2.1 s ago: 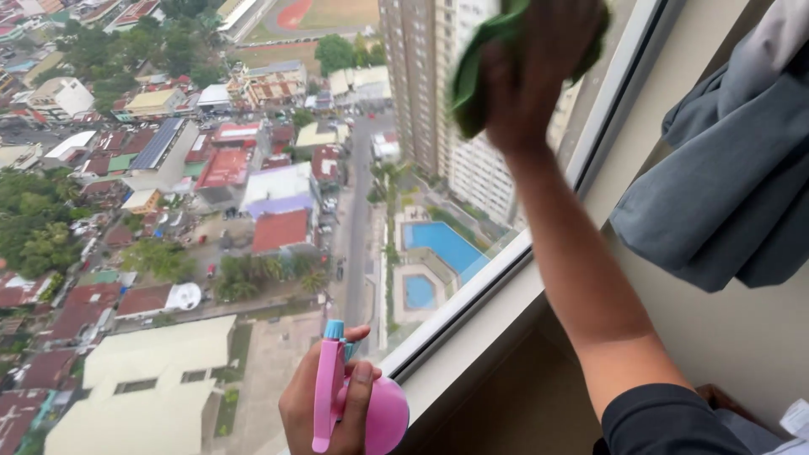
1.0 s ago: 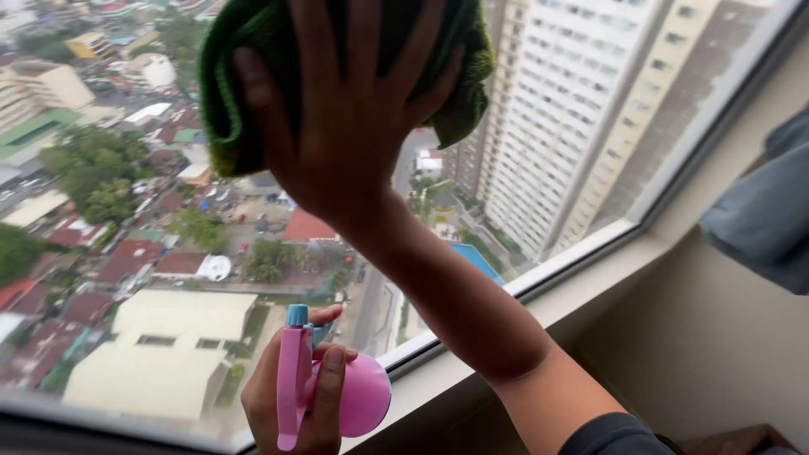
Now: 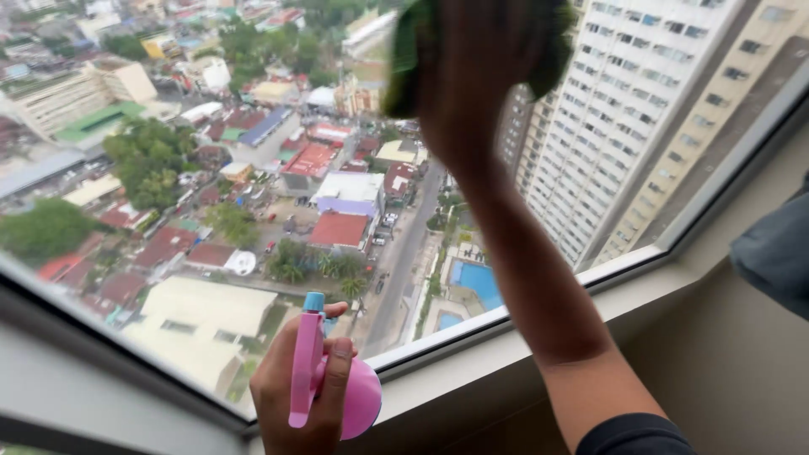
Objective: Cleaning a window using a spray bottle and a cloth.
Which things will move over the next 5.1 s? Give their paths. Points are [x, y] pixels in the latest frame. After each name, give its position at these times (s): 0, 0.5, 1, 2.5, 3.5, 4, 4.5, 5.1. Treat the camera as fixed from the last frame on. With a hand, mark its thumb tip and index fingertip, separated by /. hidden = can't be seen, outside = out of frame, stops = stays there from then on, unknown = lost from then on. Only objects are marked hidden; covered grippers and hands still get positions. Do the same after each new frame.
pink spray bottle: [332, 379] [488, 302] [482, 301] [391, 361] [444, 316] outside outside [446, 328]
green cloth: [480, 51] outside outside [657, 45] [608, 133] [99, 313] [183, 281] [706, 139]
left hand: [339, 338]/[330, 310] [498, 271]/[491, 247] [493, 271]/[486, 247] [407, 330]/[401, 298] [458, 291]/[453, 265] outside/[161, 427] [200, 432]/[207, 393] [458, 306]/[452, 281]
right hand: [407, 44]/outside outside outside [631, 69]/[675, 20] [578, 134]/[628, 107] [85, 333]/[64, 295] [205, 293]/[191, 276] [679, 142]/[723, 122]

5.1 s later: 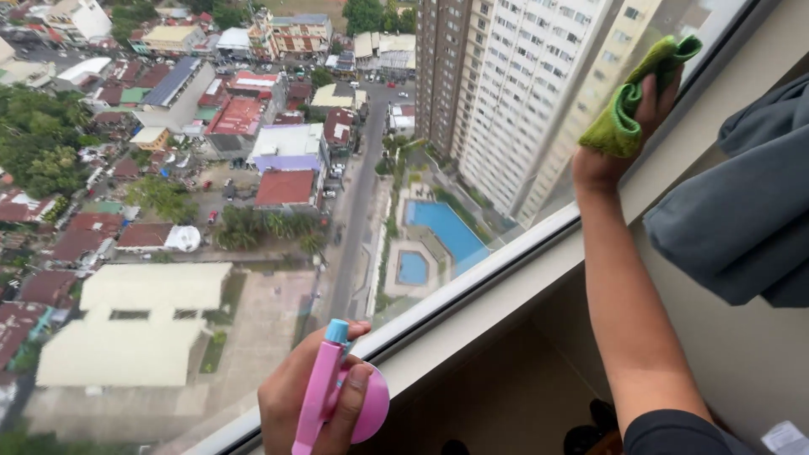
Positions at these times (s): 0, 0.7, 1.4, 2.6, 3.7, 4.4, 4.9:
pink spray bottle: [344, 394] [395, 366] outside [362, 397] outside outside [437, 453]
green cloth: [636, 99] [618, 142] outside [588, 176] [176, 445] [384, 352] [587, 225]
left hand: [357, 363]/[350, 328] [404, 340]/[397, 310] outside [367, 376]/[358, 348] outside outside [457, 434]/[448, 401]
right hand: [608, 103]/[654, 79] [591, 154]/[634, 118] outside [564, 173]/[605, 157] outside [366, 357]/[374, 337] [577, 225]/[573, 219]

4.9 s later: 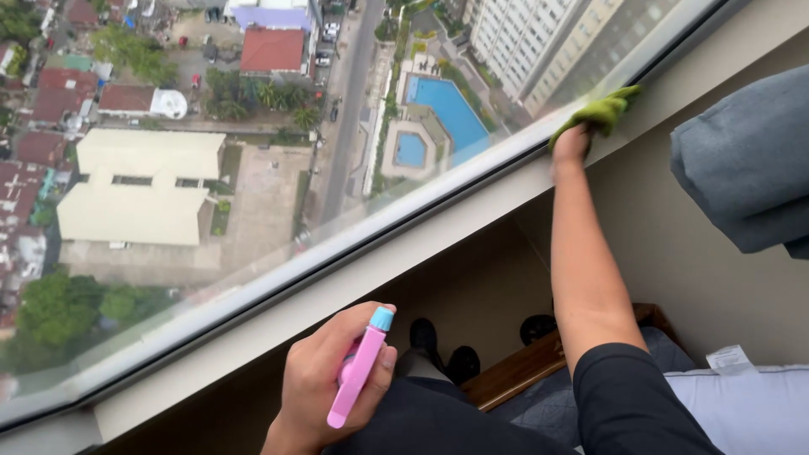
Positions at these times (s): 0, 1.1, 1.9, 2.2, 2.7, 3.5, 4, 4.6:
pink spray bottle: [360, 367] outside [289, 303] [285, 262] [254, 313] [84, 372] [14, 381] [93, 375]
green cloth: [598, 116] [260, 280] [423, 297] [341, 275] [378, 302] [321, 227] [51, 169] [370, 12]
left hand: [389, 346]/[381, 310] [142, 438]/[134, 400] [297, 281]/[275, 261] [303, 256]/[266, 239] [265, 297]/[250, 269] [86, 333]/[66, 314] [16, 344]/outside [106, 339]/[77, 318]
right hand: [586, 116]/[584, 108] [254, 291]/[284, 266] [448, 294]/[425, 281] [367, 275]/[341, 265] [402, 304]/[380, 281] [306, 258]/[313, 215] [18, 192]/outside outside

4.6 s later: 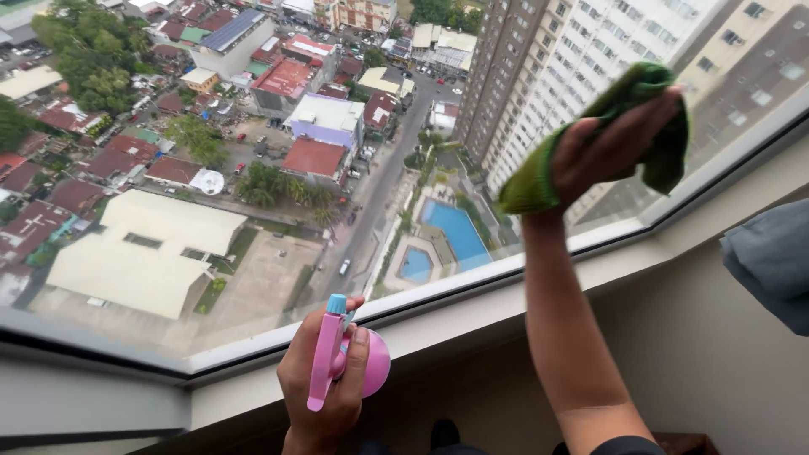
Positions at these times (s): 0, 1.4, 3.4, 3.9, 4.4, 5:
pink spray bottle: [348, 356] [444, 333] [438, 321] [414, 328] [288, 405] outside
green cloth: [604, 136] outside hidden hidden outside outside
left hand: [360, 329]/[350, 305] [460, 312]/[454, 284] [442, 308]/[438, 281] [419, 311]/[415, 285] [303, 378]/[293, 347] outside
right hand: [592, 124]/[663, 96] [792, 9]/outside unknown

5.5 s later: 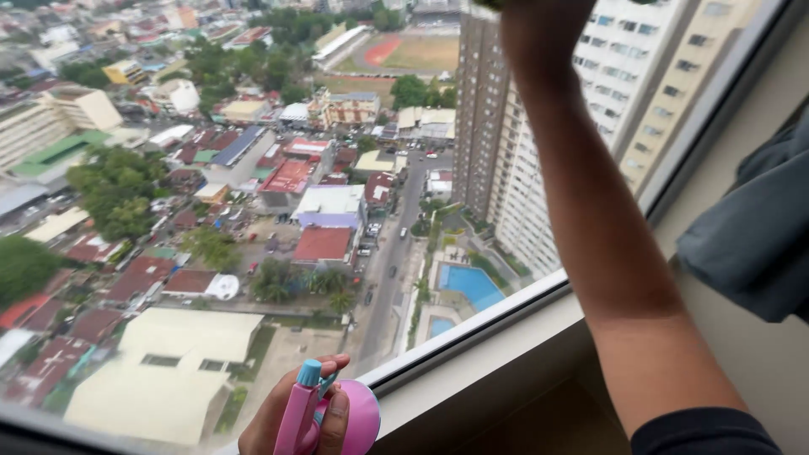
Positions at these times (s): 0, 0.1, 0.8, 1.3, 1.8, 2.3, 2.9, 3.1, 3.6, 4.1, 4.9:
pink spray bottle: [326, 415] [367, 385] [439, 342] [325, 393] outside [305, 404] [435, 349] [415, 356] outside outside [438, 345]
green cloth: [382, 99] [449, 80] outside [363, 65] outside [496, 120] [745, 71] [717, 98] [267, 283] [118, 389] [671, 147]
left hand: [335, 390]/[324, 364] [375, 363]/[363, 338] [441, 325]/[437, 302] [328, 377]/[318, 357] [173, 450]/[148, 437] [312, 382]/[298, 361] [438, 331]/[428, 309] [419, 335]/[409, 311] outside/[214, 448] outside [444, 322]/[434, 297]

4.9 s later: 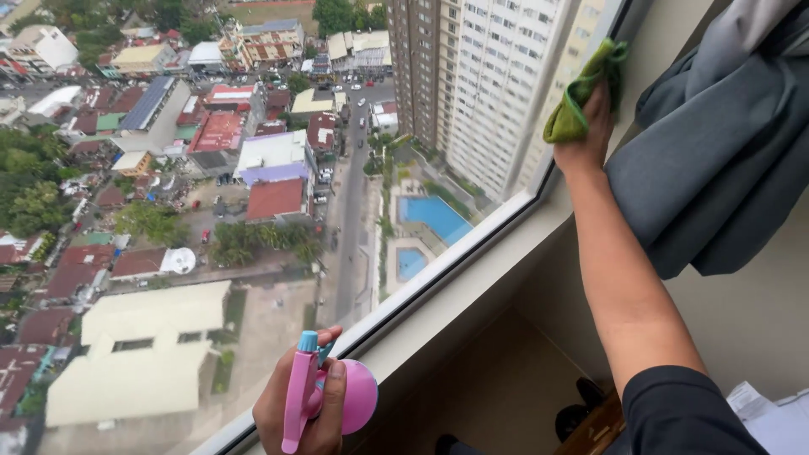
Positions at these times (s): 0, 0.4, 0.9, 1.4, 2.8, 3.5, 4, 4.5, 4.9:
pink spray bottle: [327, 393] [347, 365] [293, 406] outside [337, 355] [326, 389] outside outside outside
green cloth: [584, 95] [521, 152] [493, 183] [161, 424] [550, 155] [367, 319] [263, 403] outside outside
left hand: [333, 363]/[318, 335] [350, 342]/[339, 318] [293, 378]/[279, 355] outside [343, 335]/[330, 313] [324, 364]/[306, 351] outside outside outside
right hand: [553, 104]/[598, 75] [506, 157]/[544, 132] [466, 181]/[508, 155] outside/[122, 454] [537, 154]/[546, 154] [349, 334]/[381, 306] [246, 424]/[281, 388] outside outside

